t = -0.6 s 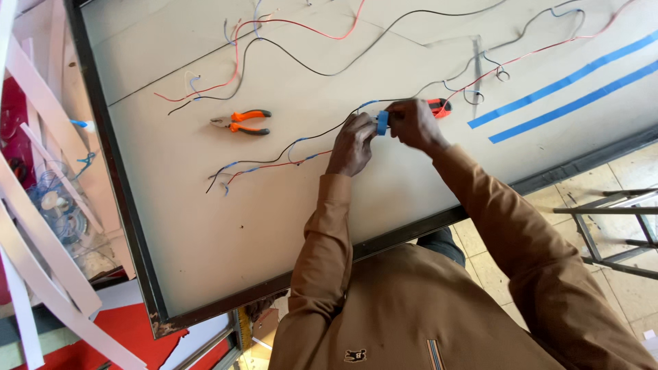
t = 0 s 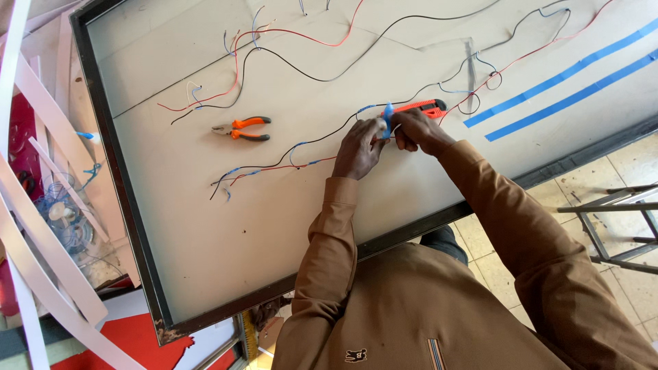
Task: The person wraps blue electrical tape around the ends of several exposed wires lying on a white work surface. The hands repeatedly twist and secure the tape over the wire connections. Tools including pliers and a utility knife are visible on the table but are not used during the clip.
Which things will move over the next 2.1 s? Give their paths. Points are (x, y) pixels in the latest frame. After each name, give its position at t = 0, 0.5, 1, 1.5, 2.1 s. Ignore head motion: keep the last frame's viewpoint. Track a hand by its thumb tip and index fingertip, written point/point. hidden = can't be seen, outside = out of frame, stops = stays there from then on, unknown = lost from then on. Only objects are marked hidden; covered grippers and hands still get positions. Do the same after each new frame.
blue electrical tape roll: (388, 120) (384, 130) (390, 150) (390, 125) (386, 145)
left hand: (388, 140)/(388, 131) (388, 144)/(384, 146) (376, 135)/(381, 135) (386, 138)/(386, 132) (376, 141)/(385, 140)
right hand: (392, 120)/(386, 134) (394, 135)/(396, 113) (392, 139)/(381, 137) (389, 132)/(384, 129) (385, 135)/(384, 126)

